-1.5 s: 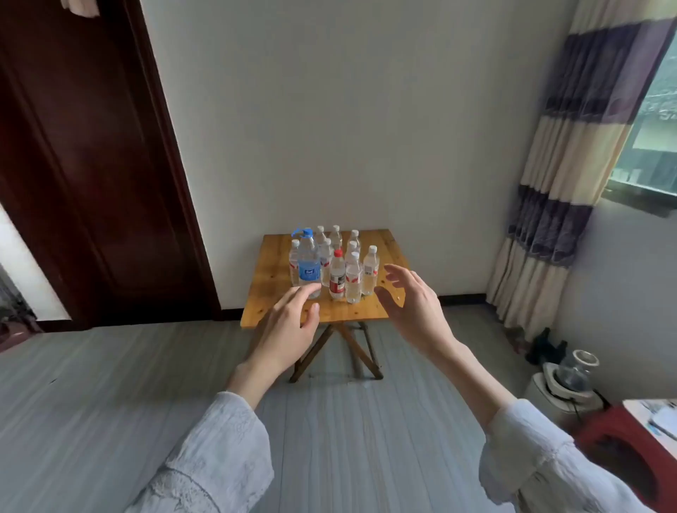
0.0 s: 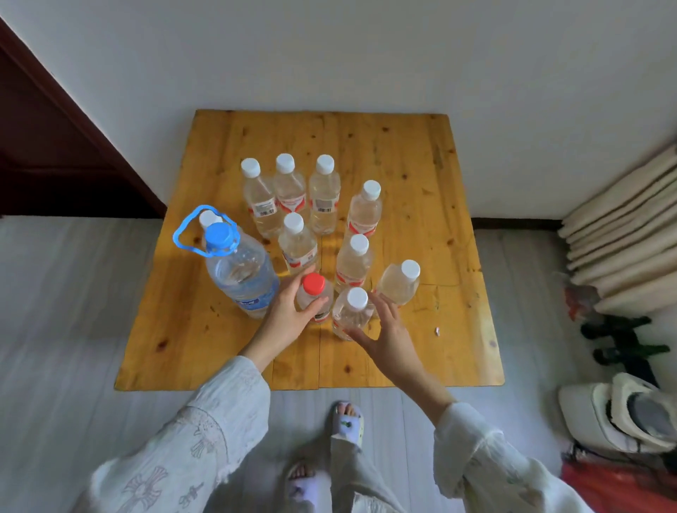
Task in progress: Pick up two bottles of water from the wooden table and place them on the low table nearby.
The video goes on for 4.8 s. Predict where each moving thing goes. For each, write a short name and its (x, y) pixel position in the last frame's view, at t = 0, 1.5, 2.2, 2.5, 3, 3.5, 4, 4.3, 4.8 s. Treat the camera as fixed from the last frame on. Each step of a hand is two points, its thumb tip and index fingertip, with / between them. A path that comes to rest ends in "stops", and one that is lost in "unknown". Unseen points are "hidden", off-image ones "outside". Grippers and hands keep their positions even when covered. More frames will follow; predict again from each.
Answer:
red-capped water bottle: (314, 297) outside hidden hidden hidden hidden hidden hidden hidden
white-capped water bottle: (352, 312) outside hidden hidden hidden hidden hidden hidden hidden
left hand: (327, 296)/(318, 262) outside unknown
right hand: (345, 327)/(364, 291) outside unknown

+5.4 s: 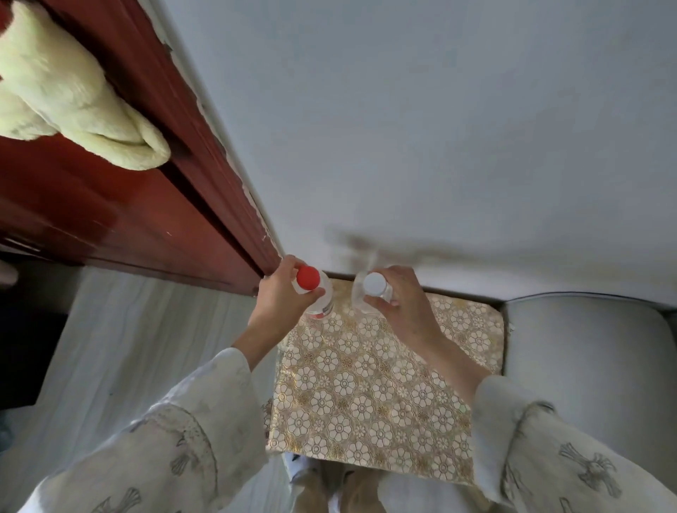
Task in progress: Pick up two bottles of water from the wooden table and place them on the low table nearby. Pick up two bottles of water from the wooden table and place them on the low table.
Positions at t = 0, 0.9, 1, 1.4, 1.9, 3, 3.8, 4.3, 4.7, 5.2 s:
red-capped water bottle: (314, 293) (315, 265) (318, 258) stops
white-capped water bottle: (369, 293) (353, 269) (358, 261) stops
left hand: (325, 290)/(310, 271) (326, 263)/(303, 231) (321, 263)/(295, 229) (182, 268)/(185, 237) unknown
right hand: (363, 298)/(369, 272) (343, 266)/(366, 246) (349, 265)/(374, 246) (310, 238)/(319, 206) unknown

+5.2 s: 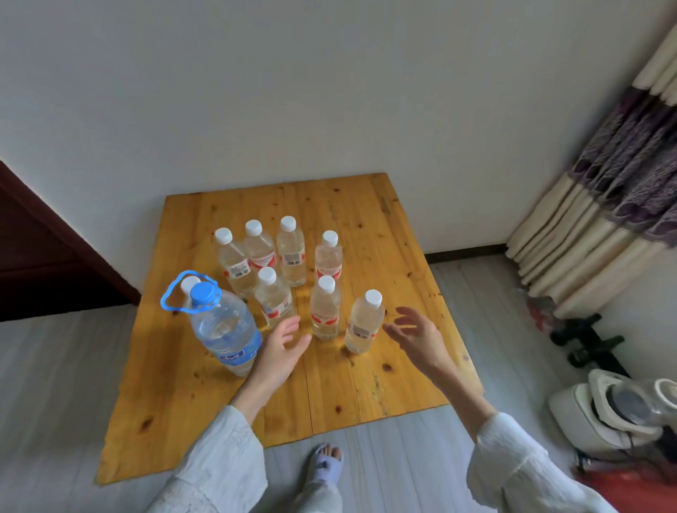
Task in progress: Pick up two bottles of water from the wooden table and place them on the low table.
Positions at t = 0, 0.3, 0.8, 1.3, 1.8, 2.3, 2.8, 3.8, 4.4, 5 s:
white-capped water bottle: (325, 308) (326, 307) (335, 295) (336, 310) (476, 459) hidden hidden hidden hidden hidden
white-capped water bottle: (364, 323) (364, 321) (364, 308) (374, 326) outside hidden hidden hidden hidden hidden
left hand: (311, 332)/(300, 312) (327, 298)/(320, 277) (346, 278)/(343, 260) (347, 288)/(342, 271) (519, 462)/(525, 436) unknown
right hand: (383, 322)/(393, 306) (366, 317)/(379, 296) (362, 288)/(372, 281) (380, 300)/(385, 294) outside/(580, 501) unknown

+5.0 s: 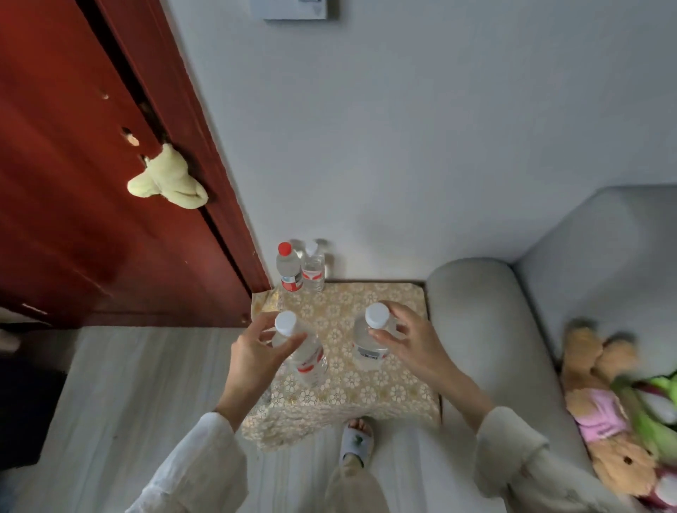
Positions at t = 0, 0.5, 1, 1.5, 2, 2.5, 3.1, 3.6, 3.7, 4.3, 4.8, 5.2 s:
white-capped water bottle: (300, 347) (340, 283) (338, 269) (337, 266) stops
white-capped water bottle: (372, 337) (376, 285) (362, 272) (358, 266) stops
left hand: (306, 336)/(293, 319) (352, 278)/(345, 262) (340, 260)/(338, 246) (337, 257)/(336, 239) (319, 267)/(316, 249) (140, 392)/(139, 373) unknown
right hand: (367, 332)/(369, 305) (373, 277)/(375, 258) (362, 264)/(364, 252) (358, 258)/(365, 245) (359, 244)/(364, 235) (199, 315)/(187, 311) unknown

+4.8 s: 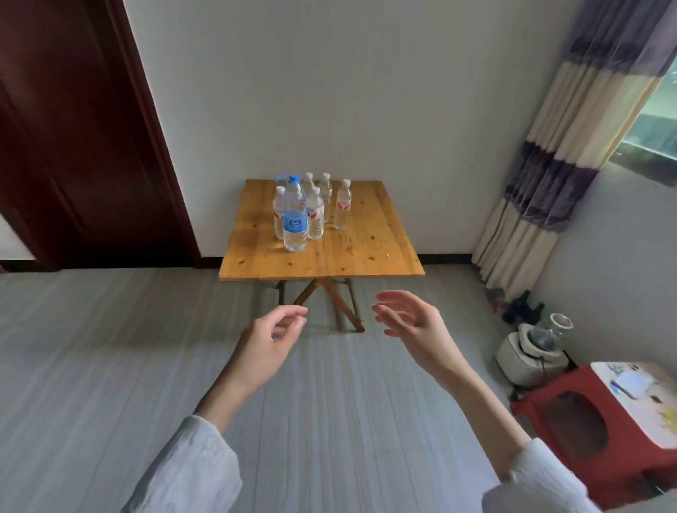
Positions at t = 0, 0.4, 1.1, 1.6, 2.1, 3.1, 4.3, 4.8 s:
white-capped water bottle: (314, 214) (314, 214) (314, 214) (317, 209) (325, 208) (451, 224) hidden hidden
white-capped water bottle: (343, 205) (343, 205) (343, 205) (343, 202) (344, 202) (482, 242) hidden hidden
left hand: (303, 321)/(313, 314) (326, 240)/(331, 232) (328, 193)/(322, 184) (322, 195)/(311, 187) (330, 195)/(325, 190) (462, 214)/(468, 201) unknown
right hand: (377, 305)/(373, 296) (371, 222)/(368, 220) (358, 184)/(357, 185) (344, 188)/(348, 184) (344, 187)/(347, 186) (495, 221)/(502, 220) unknown

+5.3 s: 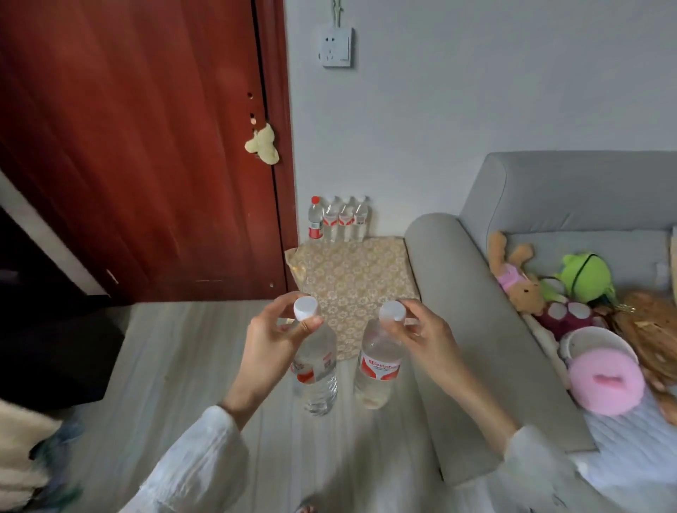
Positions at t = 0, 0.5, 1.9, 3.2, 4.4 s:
white-capped water bottle: (314, 358) (364, 224) (384, 192) (383, 173) hidden
white-capped water bottle: (380, 356) (406, 221) (395, 193) (395, 171) hidden
left hand: (322, 315)/(316, 301) (367, 218)/(361, 209) (382, 203)/(381, 197) (359, 190)/(354, 188) outside
right hand: (380, 320)/(385, 308) (403, 214)/(406, 209) (390, 200)/(392, 198) (383, 178)/(380, 181) outside

